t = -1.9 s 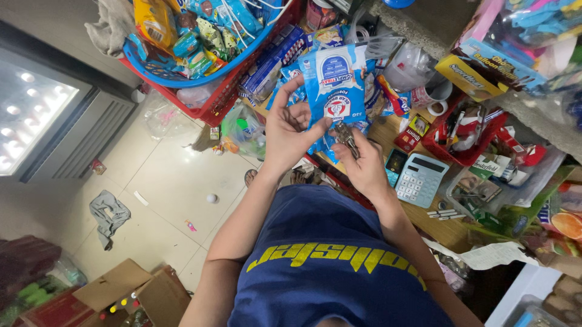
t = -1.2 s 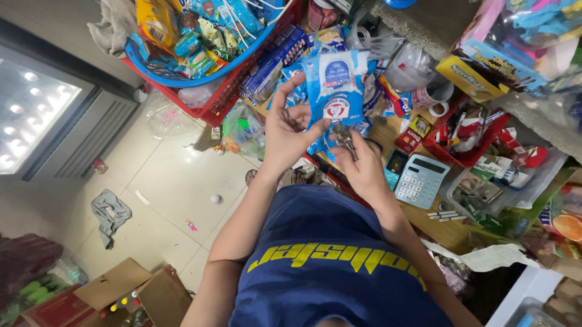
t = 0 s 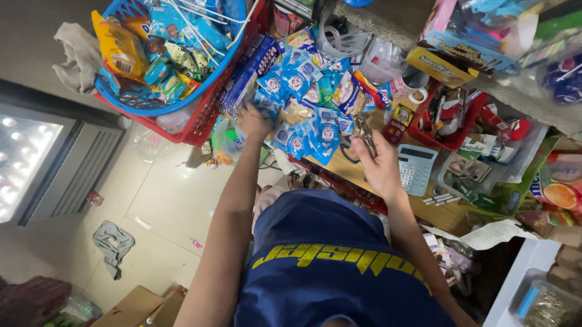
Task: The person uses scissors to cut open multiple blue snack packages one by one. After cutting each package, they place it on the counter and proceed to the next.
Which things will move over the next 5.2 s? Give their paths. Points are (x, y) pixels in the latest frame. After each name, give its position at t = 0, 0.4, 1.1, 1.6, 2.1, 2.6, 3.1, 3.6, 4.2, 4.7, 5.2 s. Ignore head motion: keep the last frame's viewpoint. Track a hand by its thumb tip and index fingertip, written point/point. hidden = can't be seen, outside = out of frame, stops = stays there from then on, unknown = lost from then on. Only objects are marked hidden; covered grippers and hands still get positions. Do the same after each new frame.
metal hand punch: (365, 134) (354, 135) (320, 140) (325, 141) (326, 143) (325, 140) (371, 128) (374, 136) (362, 139) (357, 129) (319, 143)
blue Bear Brand sachet: (266, 105) (267, 113) (272, 108) (281, 117) (283, 119) (286, 115) (329, 124) (350, 125) (350, 125) hidden hidden
blue Bear Brand sachet: hidden hidden hidden hidden hidden hidden hidden (276, 80) (308, 77) (319, 129) (279, 97)
left hand: (268, 113)/(246, 97) (274, 124)/(259, 117) (298, 129)/(287, 104) (304, 135)/(283, 106) (307, 137)/(283, 107) (301, 131)/(277, 107) (323, 138)/(311, 121) (283, 91)/(275, 85) (297, 93)/(300, 100) (321, 156)/(320, 145) (298, 131)/(297, 116)
right hand: (356, 141)/(354, 139) (346, 142)/(345, 139) (314, 149)/(313, 142) (317, 149)/(316, 140) (322, 151)/(319, 145) (322, 148)/(318, 145) (367, 135)/(361, 136) (371, 142)/(367, 143) (354, 144)/(350, 143) (337, 137)/(338, 124) (314, 150)/(310, 138)

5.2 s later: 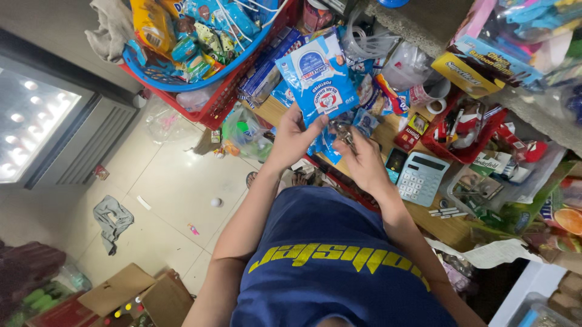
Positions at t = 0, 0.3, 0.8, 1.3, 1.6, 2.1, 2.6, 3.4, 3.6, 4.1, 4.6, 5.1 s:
metal hand punch: (344, 135) (349, 134) (349, 137) (381, 131) (394, 131) (396, 140) (371, 139) (364, 139) (364, 138) (362, 138) (359, 136) (396, 126)
blue Bear Brand sachet: (318, 80) (324, 87) (326, 91) (321, 88) (362, 126) (376, 125) (376, 125) hidden hidden hidden hidden hidden
blue Bear Brand sachet: hidden hidden hidden hidden hidden (306, 81) (323, 80) (345, 90) (347, 91) (346, 91) (344, 91) (351, 129)
left hand: (325, 121)/(325, 106) (330, 126)/(329, 111) (332, 129)/(332, 113) (325, 121)/(316, 102) (350, 138)/(343, 113) (307, 96)/(287, 87) (316, 102)/(304, 106) (342, 126)/(339, 100) (343, 127)/(340, 102) (343, 127)/(340, 101) (339, 123)/(335, 100) (342, 145)/(343, 133)
right hand: (339, 142)/(336, 130) (338, 140)/(339, 131) (336, 142)/(339, 131) (372, 135)/(366, 135) (386, 136)/(381, 137) (390, 144)/(387, 144) (365, 143)/(365, 142) (356, 143)/(350, 142) (355, 143)/(351, 143) (353, 143)/(350, 144) (356, 143)/(351, 146) (396, 134)/(383, 139)

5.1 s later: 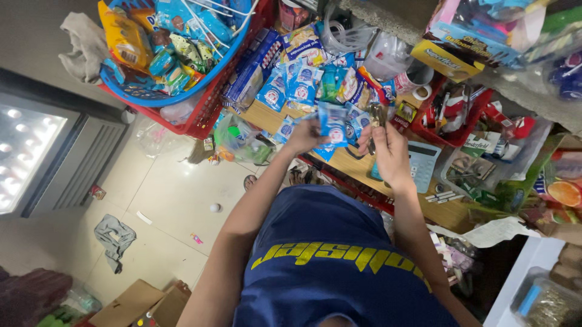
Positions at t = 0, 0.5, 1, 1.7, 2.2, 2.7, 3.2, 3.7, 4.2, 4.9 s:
metal hand punch: (376, 118) (380, 125) (371, 124) (342, 129) (343, 132) (344, 137) (386, 120) (390, 127) (385, 133) (381, 133)
blue Bear Brand sachet: (334, 125) (355, 124) (355, 124) hidden hidden hidden hidden hidden hidden hidden
blue Bear Brand sachet: (274, 91) (285, 79) (285, 92) (313, 77) (319, 86) (322, 90) (307, 90) (331, 119) hidden hidden
blue Bear Brand sachet: (303, 85) (303, 85) (303, 85) (303, 85) (303, 85) (303, 85) (303, 85) (303, 85) (307, 77) (329, 66)
left hand: (329, 141)/(328, 129) (286, 107)/(278, 90) (285, 102)/(276, 105) (316, 109)/(316, 96) (322, 117)/(323, 102) (325, 118)/(325, 107) (318, 118)/(306, 123) (324, 105)/(314, 88) (310, 96)/(294, 81) (321, 81)/(319, 82)
right hand: (377, 127)/(365, 133) (380, 135)/(371, 140) (370, 134)/(363, 137) (337, 137)/(333, 137) (339, 139)/(334, 140) (338, 141)/(334, 140) (386, 130)/(372, 136) (391, 136)/(379, 142) (385, 142)/(376, 146) (374, 139)/(367, 142)

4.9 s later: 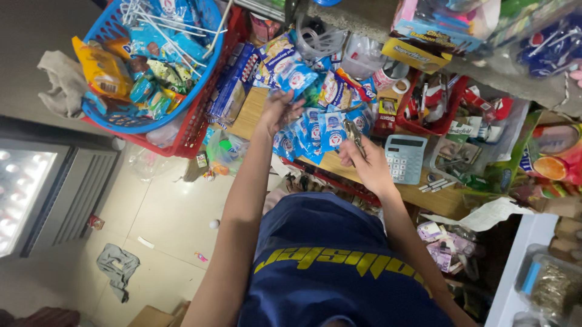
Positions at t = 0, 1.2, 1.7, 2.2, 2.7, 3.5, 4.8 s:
metal hand punch: (354, 136) (333, 137) (330, 137) (328, 140) (367, 122) (373, 135) (339, 140)
blue Bear Brand sachet: (296, 78) (300, 106) (295, 108) (291, 106) (322, 132) (336, 131) hidden
blue Bear Brand sachet: hidden (260, 116) (260, 116) (260, 116) (260, 116) (276, 102) (323, 102)
left hand: (292, 92)/(290, 94) (309, 131)/(305, 117) (307, 134)/(304, 116) (298, 128)/(299, 110) (322, 138)/(319, 134) (280, 99)/(279, 100) (313, 116)/(309, 98)
right hand: (348, 143)/(343, 147) (330, 146)/(322, 149) (327, 148)/(320, 152) (324, 148)/(319, 146) (367, 132)/(356, 136) (371, 143)/(364, 150) (334, 151)/(332, 147)

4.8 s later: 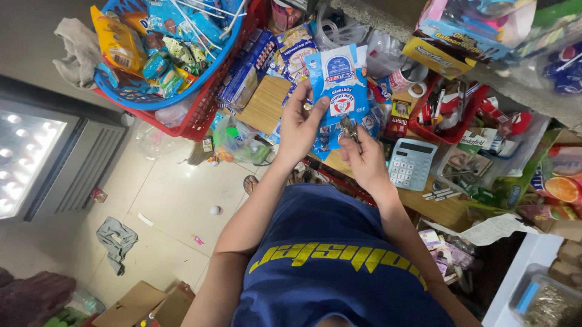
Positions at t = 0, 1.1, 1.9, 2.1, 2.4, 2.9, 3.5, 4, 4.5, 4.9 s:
metal hand punch: (349, 129) (357, 128) (378, 138) (383, 112) (383, 111) (383, 99) (334, 135) (332, 139) (326, 134) (350, 128)
blue Bear Brand sachet: (339, 84) (346, 118) (346, 118) hidden hidden hidden hidden hidden hidden hidden
blue Bear Brand sachet: hidden hidden (349, 38) (366, 65) (340, 92) (306, 93) (311, 95) (308, 96) (292, 87) (269, 95)
left hand: (327, 100)/(325, 81) (299, 91)/(297, 71) (327, 49)/(327, 43) (327, 73)/(324, 65) (305, 100)/(290, 100) (303, 117)/(303, 104) (304, 117)/(303, 99) (302, 115)/(302, 101) (289, 109)/(287, 94) (263, 99)/(260, 92)
right hand: (344, 139)/(342, 135) (352, 135)/(351, 138) (366, 141)/(367, 139) (368, 119)/(366, 115) (357, 116)/(362, 117) (363, 110)/(354, 109) (329, 142)/(323, 142) (329, 143)/(324, 142) (329, 142)/(322, 147) (352, 133)/(338, 137)

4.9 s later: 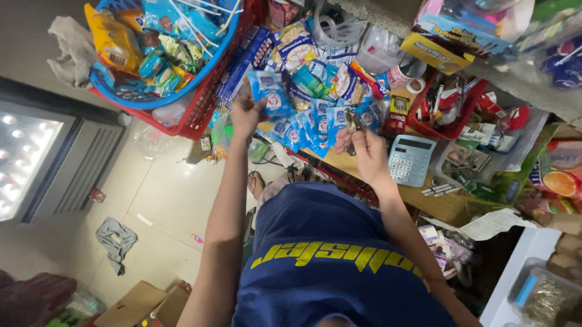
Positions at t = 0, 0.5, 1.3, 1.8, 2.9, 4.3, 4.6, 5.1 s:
metal hand punch: (353, 125) (371, 133) (371, 124) (368, 123) (350, 126) (360, 107) (367, 113) (322, 132)
blue Bear Brand sachet: (270, 94) (258, 96) (258, 96) (258, 96) (258, 96) (258, 96) (258, 96) hidden
blue Bear Brand sachet: hidden hidden hidden hidden (276, 41) (297, 116) (301, 110) (286, 82)
yellow and navy sachet: (296, 45) (296, 45) (288, 35) (281, 16) (290, 38) (290, 38) (290, 38) hidden
left hand: (264, 97)/(260, 90) (292, 90)/(289, 70) (289, 51)/(285, 53) (284, 33)/(284, 28) (264, 35)/(265, 31) (277, 118)/(270, 92) (305, 141)/(287, 104) (295, 122)/(265, 83)
right hand: (356, 131)/(341, 135) (374, 137)/(360, 140) (375, 133)/(362, 137) (371, 132)/(359, 136) (350, 134)/(343, 137) (329, 127)/(337, 113) (329, 129)/(344, 118) (317, 140)/(314, 132)

